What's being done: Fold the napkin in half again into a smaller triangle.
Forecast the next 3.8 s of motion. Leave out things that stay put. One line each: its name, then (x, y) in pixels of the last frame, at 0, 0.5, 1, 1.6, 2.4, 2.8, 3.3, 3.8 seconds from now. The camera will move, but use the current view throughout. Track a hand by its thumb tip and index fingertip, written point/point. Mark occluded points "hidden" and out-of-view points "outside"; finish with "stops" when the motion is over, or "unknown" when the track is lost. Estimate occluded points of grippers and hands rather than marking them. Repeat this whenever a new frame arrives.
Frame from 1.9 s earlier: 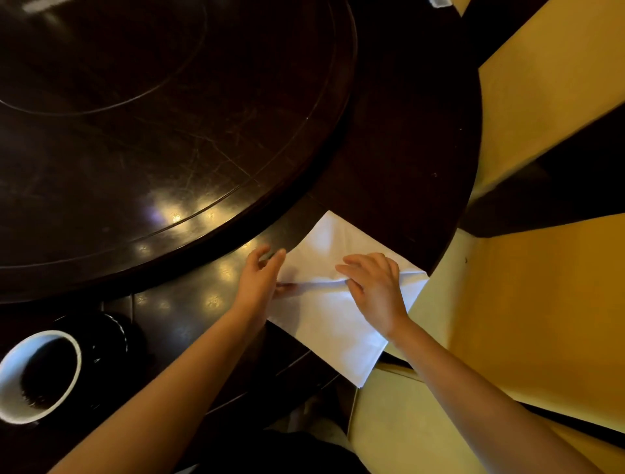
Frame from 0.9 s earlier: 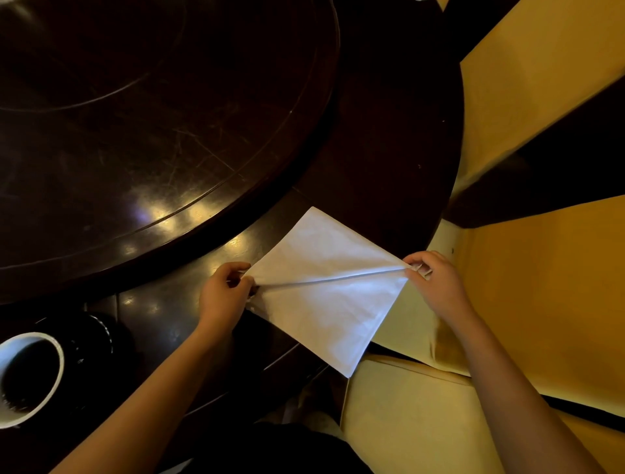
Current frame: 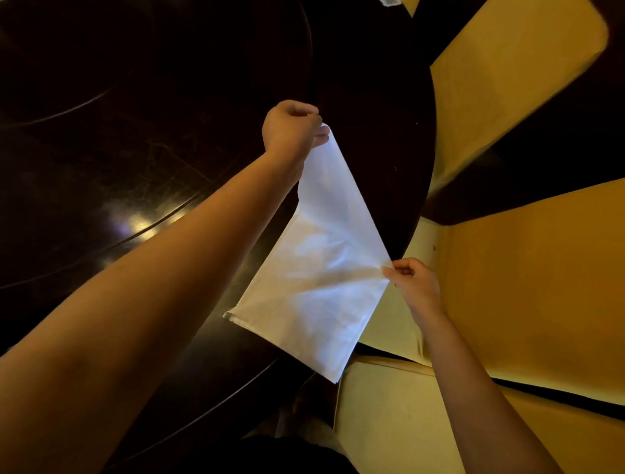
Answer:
white cloth napkin: (320, 271) (321, 268) (321, 272) (318, 294) (339, 281) (317, 294) (330, 282) (330, 289)
left hand: (318, 123)/(320, 115) (321, 119)/(325, 110) (301, 143)/(305, 141) (243, 288)/(242, 274) (286, 297)/(272, 271) (267, 301)/(263, 279) (247, 317)/(232, 296) (258, 318)/(261, 296)
right hand: (383, 267)/(388, 267) (391, 264)/(389, 269) (392, 263)/(391, 260) (394, 266)/(390, 265) (270, 265)/(272, 233) (326, 241)/(331, 215) (273, 298)/(268, 289) (273, 297)/(268, 287)

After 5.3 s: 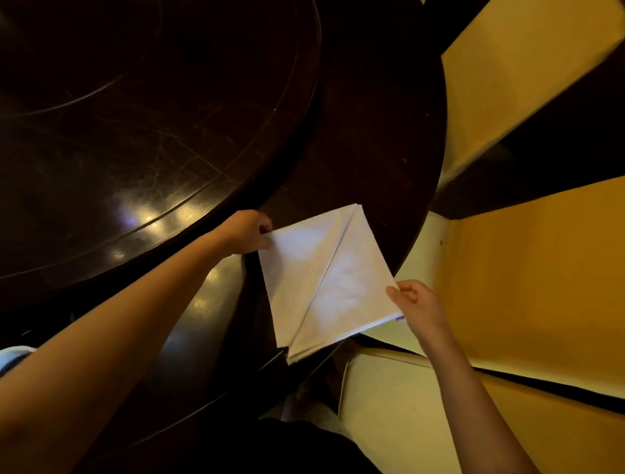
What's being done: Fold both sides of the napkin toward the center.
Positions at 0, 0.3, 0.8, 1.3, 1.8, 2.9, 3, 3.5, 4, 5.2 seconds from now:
white cloth napkin: (326, 280) (321, 283) (314, 271) (299, 233) (300, 262) (297, 269) stops
left hand: (272, 241)/(268, 235) (258, 259)/(253, 256) (238, 256)/(238, 239) (208, 222)/(212, 206) (210, 229)/(215, 230) (291, 325)/(282, 298) (291, 323)/(280, 294) (291, 322)/(282, 297) (283, 313)/(283, 303) (302, 315)/(295, 311)
right hand: (387, 288)/(390, 290) (378, 291)/(387, 282) (392, 254)/(392, 240) (382, 221)/(376, 205) (374, 222)/(368, 226) (304, 313)/(295, 301) (304, 310)/(297, 304) (291, 319)/(286, 309) (299, 323)/(295, 312) (364, 249)/(363, 227)

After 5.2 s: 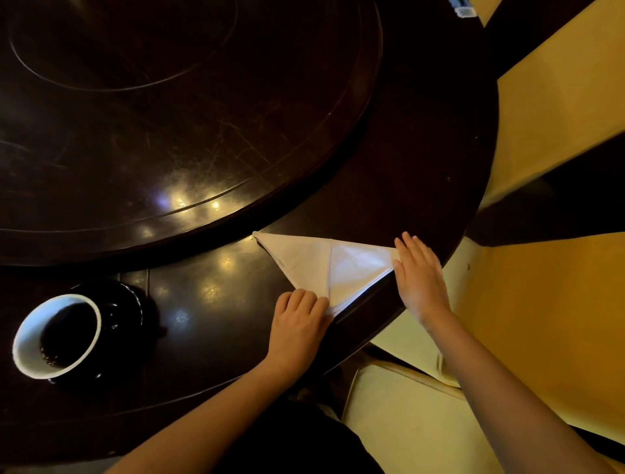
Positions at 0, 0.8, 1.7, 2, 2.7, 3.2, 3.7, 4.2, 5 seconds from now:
white cloth napkin: (330, 268) (336, 271) (338, 279) (338, 265) (333, 266) (322, 257) (328, 272) (329, 263) (330, 259)
left hand: (329, 313)/(323, 308) (326, 332)/(322, 320) (326, 330)/(320, 311) (320, 305)/(311, 310) (316, 314)/(323, 284) (327, 313)/(319, 287) (319, 331)/(312, 303) (327, 321)/(317, 309) (314, 258)/(314, 259)
right hand: (397, 259)/(399, 237) (417, 274)/(414, 271) (378, 294)/(367, 285) (327, 212)/(326, 210) (313, 214)/(312, 202) (314, 259)/(310, 227) (307, 220)/(312, 191) (357, 271)/(338, 245) (333, 257)/(332, 248)

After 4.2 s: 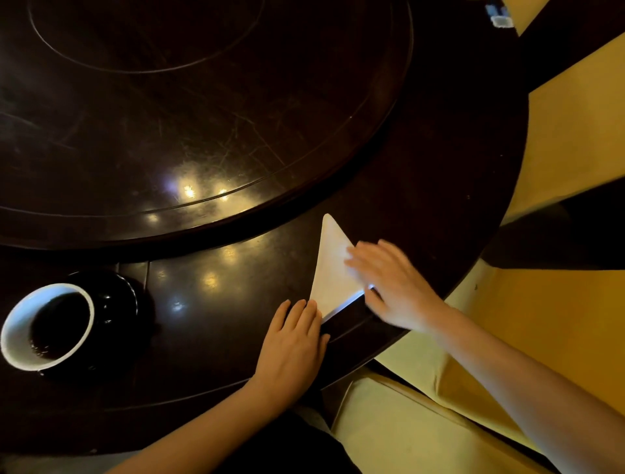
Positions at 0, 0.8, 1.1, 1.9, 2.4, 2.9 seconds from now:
white cloth napkin: (336, 274) (338, 271) (323, 247) (195, 312) (208, 311) (213, 313)
left hand: (328, 335)/(318, 321) (322, 271)/(321, 271) (295, 240)/(300, 254) (201, 369)/(190, 370) (204, 372)/(189, 367) (201, 408)/(185, 406)
right hand: (365, 286)/(347, 256) (342, 271)/(341, 260) (355, 257)/(351, 257) (191, 280)/(175, 270) (222, 283)/(220, 274) (248, 305)/(243, 270)

